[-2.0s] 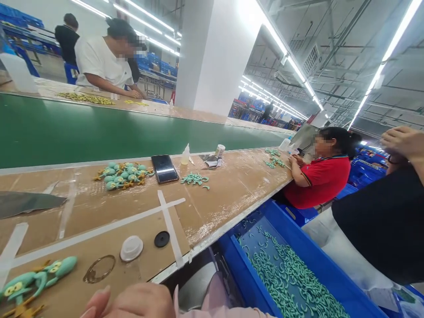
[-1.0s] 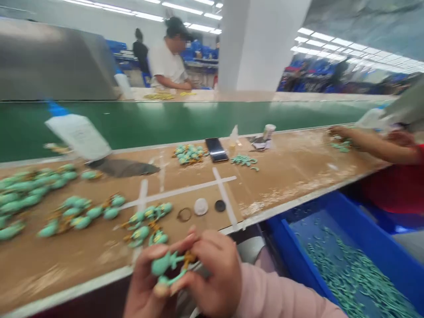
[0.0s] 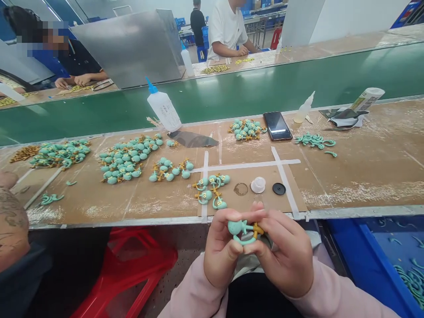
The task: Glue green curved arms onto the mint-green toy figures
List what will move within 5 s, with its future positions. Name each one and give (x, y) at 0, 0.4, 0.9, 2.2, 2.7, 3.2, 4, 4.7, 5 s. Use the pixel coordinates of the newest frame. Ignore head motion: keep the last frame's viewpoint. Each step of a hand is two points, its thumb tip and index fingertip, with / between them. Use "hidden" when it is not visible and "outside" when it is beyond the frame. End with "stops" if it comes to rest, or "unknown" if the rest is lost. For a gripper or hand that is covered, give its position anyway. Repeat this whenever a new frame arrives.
mint-green toy figure: (242, 229) (188, 208) (188, 204) stops
mint-green toy figure: (156, 177) (156, 177) (156, 177) (143, 199) (161, 205) (170, 215) (233, 237) (233, 224) (228, 229)
green curved toy arm: (331, 154) (331, 154) (331, 154) hidden hidden (296, 176) (239, 231) (264, 186) (263, 172)
left hand: (236, 245)/(237, 222) (195, 213)/(188, 197) (185, 196)/(179, 183) (140, 188)/(155, 191) (159, 201)/(165, 191) (170, 213)/(180, 201) (243, 230)/(247, 238) (238, 230)/(244, 219) (233, 235)/(235, 224)
right hand: (246, 239)/(249, 230) (266, 217)/(263, 213) (298, 189)/(295, 188) unknown

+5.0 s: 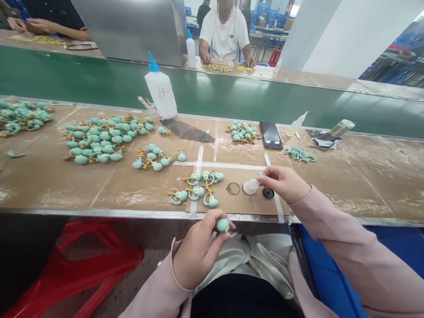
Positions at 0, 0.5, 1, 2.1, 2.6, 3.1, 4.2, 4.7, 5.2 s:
mint-green toy figure: (223, 226) (221, 228) (220, 228) (217, 225) (212, 218) (217, 220) (225, 228) (228, 246) (231, 232)
green curved toy arm: (261, 174) (258, 174) (260, 174) (264, 181) (234, 215) (232, 220) (229, 241) (235, 266) (238, 251)
left hand: (226, 233)/(230, 222) (220, 234)/(226, 218) (218, 234)/(224, 218) (215, 230)/(219, 214) (216, 227)/(210, 206) (222, 230)/(214, 209) (232, 247)/(227, 221) (234, 288)/(224, 245) (236, 284)/(222, 239)
right hand: (259, 177)/(265, 182) (256, 179)/(261, 182) (258, 179)/(263, 182) (261, 186)/(271, 190) (234, 217)/(235, 222) (232, 224)/(236, 231) (245, 236)/(242, 248) (241, 267)/(243, 239) (240, 250)/(242, 225)

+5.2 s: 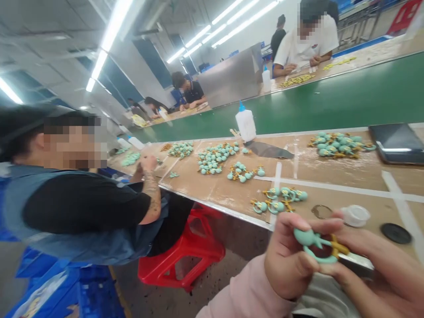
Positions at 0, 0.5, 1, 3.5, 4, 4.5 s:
mint-green toy figure: (313, 240) (309, 226) (302, 227) (250, 185) stops
green curved toy arm: (321, 259) (313, 242) (307, 244) (248, 190) stops
mint-green toy figure: (231, 171) (231, 171) (231, 171) hidden (234, 180) (307, 244)
green curved toy arm: hidden hidden hidden outside outside (345, 265)
left hand: (315, 270)/(301, 234) (309, 241)/(302, 218) (304, 243)/(297, 221) unknown
right hand: (324, 262)/(327, 238) (320, 239)/(338, 246) (310, 238)/(321, 237) outside unknown

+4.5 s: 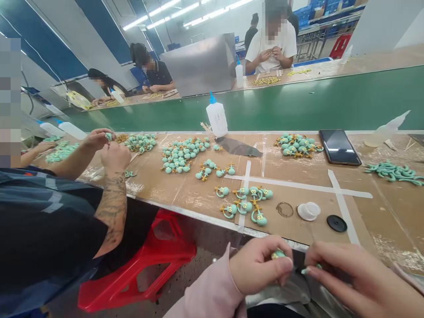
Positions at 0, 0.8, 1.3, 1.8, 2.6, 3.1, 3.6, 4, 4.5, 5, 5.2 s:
mint-green toy figure: (279, 256) (281, 271) (277, 265) (283, 270) (269, 240) (269, 237) (270, 237) (270, 238) (270, 237) (276, 236) (283, 239)
green curved toy arm: (310, 269) (302, 270) (296, 264) (320, 240) (322, 192) (320, 192) (332, 196) (329, 201) (325, 202) (307, 236) (302, 242)
left hand: (297, 264)/(289, 265) (296, 271)/(296, 274) (290, 259)/(288, 268) (282, 250)/(289, 262) (278, 248)/(272, 231) (275, 245)/(271, 227) (276, 245)/(273, 227) (276, 246)/(274, 228) (277, 246)/(275, 228) (284, 249)/(276, 220) (290, 253)/(282, 223)
right hand: (309, 268)/(313, 273) (296, 277)/(305, 287) (293, 275)/(286, 275) (323, 248)/(321, 253) (314, 194)/(324, 202) (314, 195)/(322, 203) (322, 200)/(331, 209) (322, 206)/(329, 213) (321, 206)/(329, 213) (311, 237)/(301, 235) (305, 241)/(301, 248)

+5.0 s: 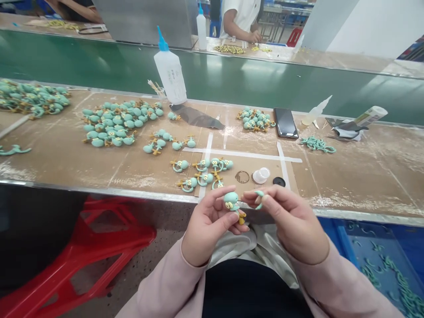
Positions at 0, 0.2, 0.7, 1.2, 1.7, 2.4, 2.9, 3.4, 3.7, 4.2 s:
mint-green toy figure: (233, 202) (237, 204) (243, 206) (245, 211) (260, 235) (264, 231) (265, 230) (255, 212) (255, 217) (252, 218)
green curved toy arm: (260, 198) (256, 204) (257, 207) (249, 221) (268, 255) (271, 251) (271, 251) (258, 231) (258, 236) (256, 237)
left hand: (239, 214)/(234, 188) (244, 216)/(239, 190) (252, 220)/(244, 191) (254, 225)/(254, 199) (257, 256)/(261, 233) (261, 251)/(267, 224) (256, 252)/(263, 219) (247, 229)/(256, 198) (249, 237)/(253, 201) (250, 243)/(253, 206)
right hand: (263, 198)/(255, 199) (258, 202)/(254, 209) (261, 212)/(256, 217) (259, 224)/(253, 230) (272, 267)/(267, 224) (269, 250)/(270, 227) (270, 255)/(276, 236) (259, 235)/(264, 224) (261, 239)/(269, 233) (257, 240)/(263, 229)

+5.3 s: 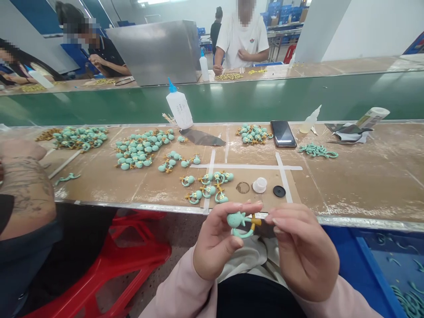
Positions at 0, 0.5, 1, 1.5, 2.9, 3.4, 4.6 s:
mint-green toy figure: (240, 220) (239, 218) (230, 212) (228, 212) (249, 227) (253, 231) (196, 192)
green curved toy arm: (243, 234) (243, 232) (233, 227) (229, 229) (252, 246) (255, 248) (194, 197)
left hand: (241, 241)/(242, 210) (240, 242)/(237, 211) (225, 228)/(228, 200) (217, 226)/(225, 197) (248, 245)/(252, 218) (254, 252)/(255, 222) (186, 151)/(188, 149)
right hand: (282, 232)/(277, 228) (284, 251)/(280, 248) (290, 266)/(285, 271) (278, 235)/(275, 225) (258, 249)/(257, 225) (263, 250)/(265, 243) unknown

